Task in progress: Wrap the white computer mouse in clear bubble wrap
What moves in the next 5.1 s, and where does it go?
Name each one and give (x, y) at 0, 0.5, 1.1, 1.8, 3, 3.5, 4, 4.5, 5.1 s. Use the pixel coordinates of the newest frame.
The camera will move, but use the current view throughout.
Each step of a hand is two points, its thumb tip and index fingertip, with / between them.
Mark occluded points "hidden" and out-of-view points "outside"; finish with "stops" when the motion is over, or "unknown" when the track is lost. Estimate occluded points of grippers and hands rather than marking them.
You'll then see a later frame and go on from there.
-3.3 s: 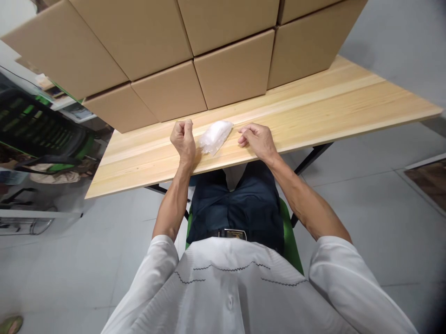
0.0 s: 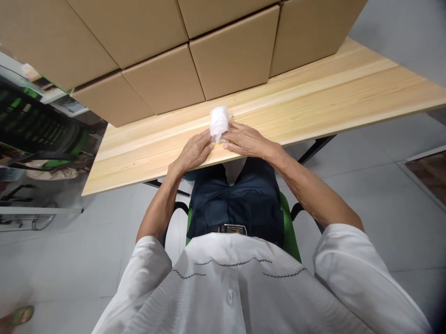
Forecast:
left hand: (211, 147)/(219, 136) (214, 148)/(219, 143) (219, 148)/(220, 145) (221, 150)/(222, 146) (230, 122)/(235, 119) (227, 126)/(232, 114) (228, 127)/(232, 111) (230, 131)/(221, 104) (224, 128)/(209, 98)
right hand: (225, 145)/(218, 142) (222, 146)/(217, 143) (226, 147)/(219, 147) (218, 148)/(207, 131) (216, 152)/(207, 139) (216, 156)/(207, 143) (218, 163)/(211, 153) (245, 138)/(240, 138) (245, 138)/(239, 138)

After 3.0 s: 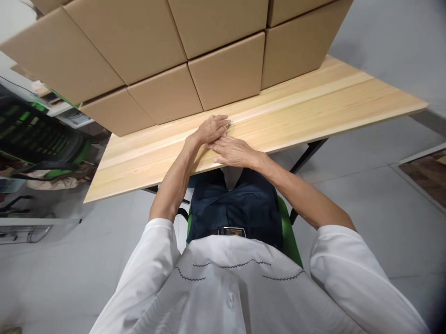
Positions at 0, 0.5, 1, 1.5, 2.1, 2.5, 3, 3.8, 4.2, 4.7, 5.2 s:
white mouse in bubble wrap: (220, 131) (220, 130) (220, 133) (219, 130) (216, 128) (217, 129) (216, 129) (212, 136) stops
left hand: (226, 130)/(231, 127) (224, 133)/(229, 122) (225, 135)/(228, 120) (227, 139)/(218, 114) (221, 136)/(207, 109) (222, 133)/(208, 118) (224, 132)/(209, 118) (213, 148)/(205, 142) (210, 145)/(207, 131) (221, 170)/(222, 157) (212, 128)/(197, 115)
right hand: (214, 158)/(205, 147) (214, 161)/(205, 150) (216, 168)/(209, 159) (241, 144)/(236, 144) stops

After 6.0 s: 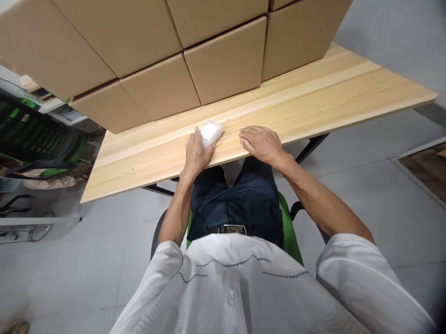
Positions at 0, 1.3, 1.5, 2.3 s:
left hand: (215, 145)/(200, 127) (220, 145)/(208, 129) (223, 146)/(209, 130) (211, 151)/(206, 131)
right hand: (242, 140)/(235, 139) (213, 159)/(204, 142) (218, 146)/(213, 129) (226, 138)/(222, 126)

